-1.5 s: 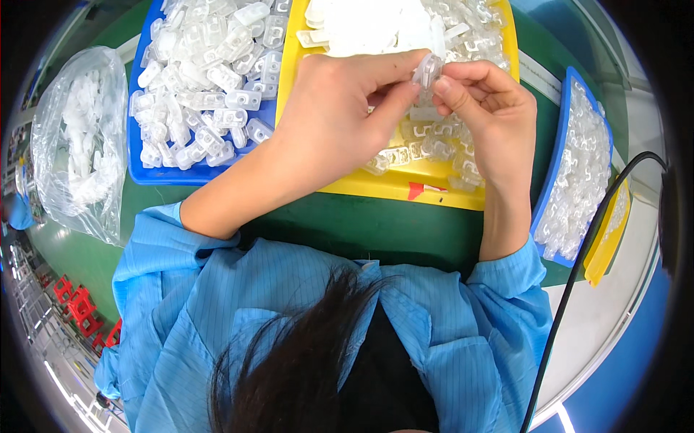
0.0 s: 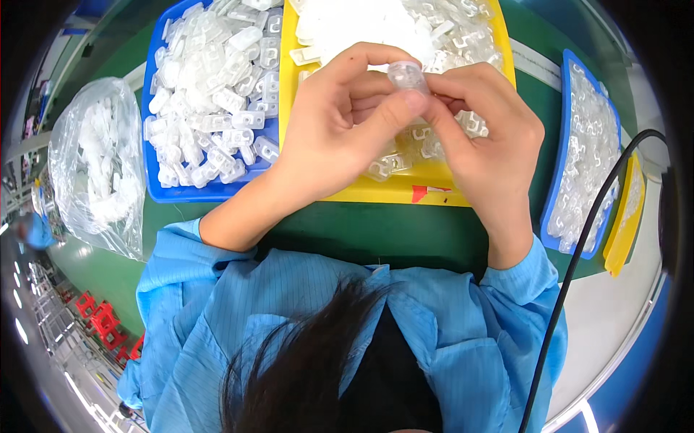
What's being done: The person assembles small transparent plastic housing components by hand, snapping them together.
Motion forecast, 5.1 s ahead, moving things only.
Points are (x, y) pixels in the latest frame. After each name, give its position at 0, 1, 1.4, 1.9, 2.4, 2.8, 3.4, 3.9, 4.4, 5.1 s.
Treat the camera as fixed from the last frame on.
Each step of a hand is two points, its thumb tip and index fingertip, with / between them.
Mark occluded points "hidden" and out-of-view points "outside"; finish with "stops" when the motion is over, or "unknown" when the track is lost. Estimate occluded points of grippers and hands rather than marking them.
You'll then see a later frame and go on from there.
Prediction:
translucent plastic housing: (407, 77) (397, 87) (397, 85) (401, 77) (407, 97) hidden hidden hidden hidden hidden
frosted plastic housing cover: hidden hidden hidden hidden hidden hidden (395, 111) (389, 63) (393, 57) (413, 70)
clear plastic clip piece: hidden hidden hidden hidden hidden (436, 151) (431, 144) (423, 61) (406, 71) (418, 75)
left hand: (409, 101)/(416, 69) (394, 97)/(406, 71) (396, 94)/(408, 70) (398, 83)/(422, 70) (400, 78)/(425, 80) (211, 48)/(210, 23) (374, 144)/(377, 126) (401, 77)/(406, 60) (394, 77)/(400, 52) (397, 97)/(406, 57)
right hand: (424, 105)/(431, 84) (420, 104)/(434, 91) (414, 106)/(434, 99) (411, 105)/(419, 135) (417, 87)/(422, 135) (468, 115)/(467, 113) (438, 156)/(439, 141) (427, 80)/(424, 61) (418, 87)/(418, 67) (429, 86)/(428, 72)

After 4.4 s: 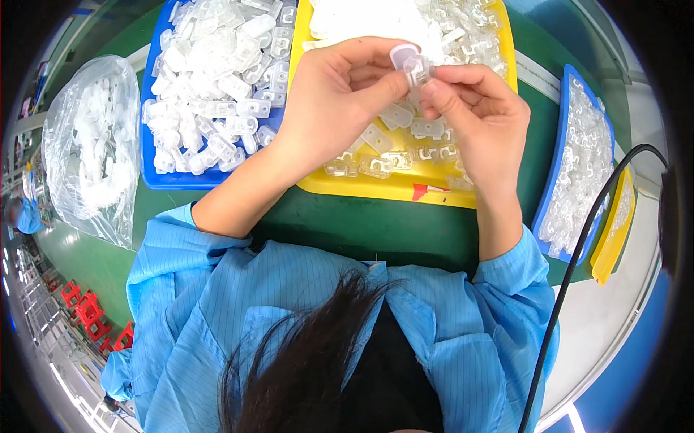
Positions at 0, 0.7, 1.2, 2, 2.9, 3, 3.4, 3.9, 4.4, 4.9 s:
frosted plastic housing cover: (404, 57) (423, 72) (423, 78) (419, 82) (416, 76) (419, 79) (415, 86) (414, 88) stops
clear plastic clip piece: (418, 73) (428, 78) (426, 83) (421, 86) (418, 79) (420, 82) (420, 89) (420, 91) (414, 97) (417, 95)
left hand: (405, 77)/(412, 54) (406, 97)/(417, 58) (403, 99)/(422, 61) (405, 112)/(417, 70) (399, 102)/(410, 71) (405, 104)/(413, 75) (411, 100)/(421, 76) (396, 93)/(416, 73) (385, 86)/(417, 80) (387, 85)/(421, 75)
right hand: (427, 89)/(428, 70) (438, 89)/(437, 75) (434, 89)/(435, 77) (424, 90)/(429, 82) (419, 94)/(428, 92) (421, 95)/(432, 92) (430, 103)/(439, 99) (428, 102)/(444, 84) (421, 113)/(437, 87) (417, 113)/(436, 101)

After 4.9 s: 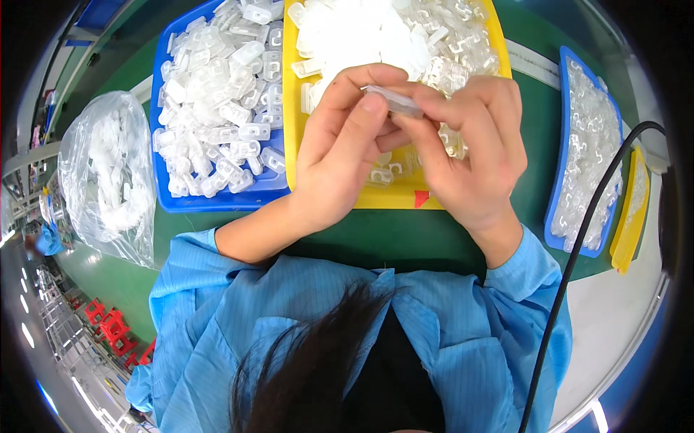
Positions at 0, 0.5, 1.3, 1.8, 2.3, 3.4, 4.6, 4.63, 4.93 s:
frosted plastic housing cover: hidden hidden hidden hidden hidden (393, 144) (405, 84) stops
clear plastic clip piece: hidden hidden hidden hidden hidden (454, 146) (411, 89) stops
left hand: (367, 98)/(402, 83) (367, 96)/(401, 86) (404, 109)/(416, 79) (405, 141)/(452, 112) (207, 85)/(193, 49) (378, 142)/(389, 127) (393, 109)/(396, 73) (393, 110)/(397, 73) (385, 109)/(397, 77)
right hand: (404, 120)/(418, 107) (409, 121)/(421, 96) (410, 114)/(418, 108) (415, 120)/(413, 138) (451, 118)/(454, 123) (446, 155)/(459, 138) (418, 98)/(416, 84) (418, 98)/(416, 84) (412, 97)/(415, 86)

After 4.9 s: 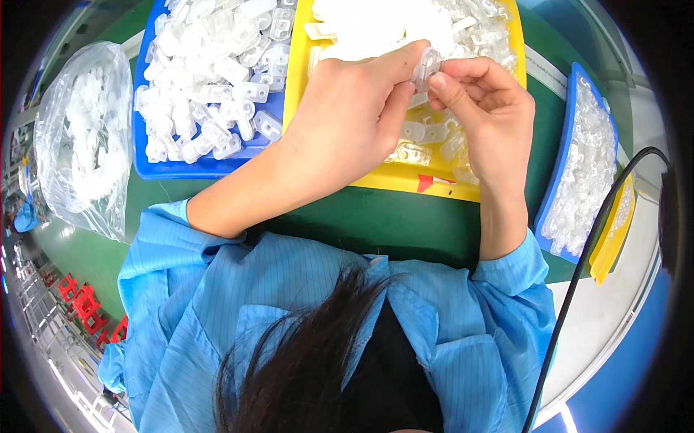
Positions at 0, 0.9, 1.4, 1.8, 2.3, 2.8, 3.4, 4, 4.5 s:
frosted plastic housing cover: (426, 65) (417, 68) (415, 69) (416, 80) (410, 86) (411, 87) (423, 89) (268, 9) hidden
clear plastic clip piece: (430, 70) (420, 73) (419, 72) (422, 83) (415, 90) (417, 91) (429, 93) (269, 13) hidden
left hand: (405, 86)/(422, 56) (406, 99)/(408, 55) (416, 95)/(426, 59) (417, 91)/(426, 68) (400, 94)/(420, 74) (403, 91)/(422, 79) (400, 91)/(430, 65) (248, 21)/outside (404, 134)/(410, 120)
right hand: (434, 79)/(437, 69) (423, 81)/(431, 74) (429, 91)/(440, 84) (440, 105)/(444, 94) (431, 102)/(448, 80) (428, 100)/(451, 90) (433, 113)/(459, 100) (484, 105)/(492, 92) (449, 148)/(472, 149)

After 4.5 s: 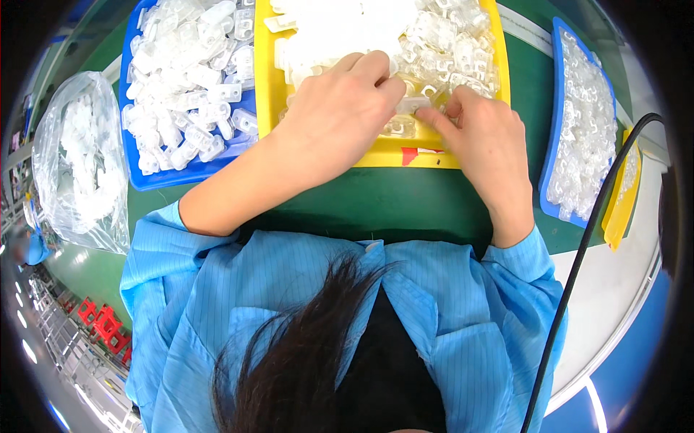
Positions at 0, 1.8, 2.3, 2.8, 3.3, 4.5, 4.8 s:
frosted plastic housing cover: (388, 74) (402, 47) (398, 46) (394, 63) (385, 77) stops
clear plastic clip piece: (439, 108) (407, 52) (401, 51) (399, 66) (390, 80) (394, 76) (395, 77)
left hand: (383, 109)/(387, 95) (382, 80)/(392, 27) (383, 86)/(381, 35) (391, 73)/(403, 48) (394, 95)/(399, 68) (376, 72)/(399, 65) (375, 75)/(399, 66)
right hand: (434, 119)/(459, 117) (407, 62)/(413, 52) (404, 62)/(415, 55) (404, 79)/(423, 62) (412, 91)/(422, 72) (406, 89)/(425, 70) (411, 88)/(431, 63)

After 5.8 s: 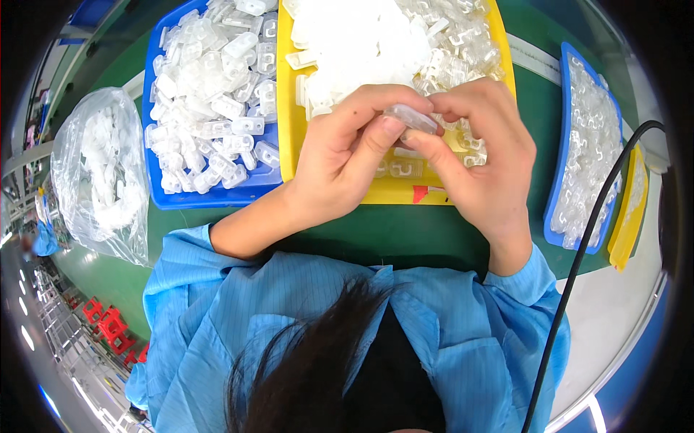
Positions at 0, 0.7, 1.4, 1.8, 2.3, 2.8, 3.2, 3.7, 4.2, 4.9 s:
frosted plastic housing cover: (412, 118) (406, 121) (278, 59) hidden hidden hidden hidden hidden hidden hidden
clear plastic clip piece: (418, 121) (409, 127) (282, 64) hidden hidden hidden hidden hidden hidden hidden
frosted plastic housing cover: hidden hidden (395, 108) (400, 115) (407, 124) (407, 101) (411, 93) (400, 80) (410, 88) (414, 93)
clear plastic clip piece: hidden hidden (438, 154) (438, 154) (434, 138) (440, 131) (438, 115) (412, 90) (416, 95) (418, 98)
left hand: (394, 121)/(417, 95) (405, 113)/(417, 106) (267, 65)/(274, 44) (382, 147)/(396, 128) (400, 127)/(414, 107) (405, 114)/(411, 90) (406, 110)/(409, 91) (395, 102)/(400, 69) (395, 110)/(403, 69) (400, 116)/(409, 75)
right hand: (416, 136)/(439, 119) (413, 130)/(418, 149) (464, 98)/(460, 98) (450, 157)/(464, 142) (430, 155)/(438, 134) (437, 147)/(441, 127) (435, 117)/(435, 92) (421, 98)/(421, 79) (427, 102)/(426, 91) (425, 104)/(432, 92)

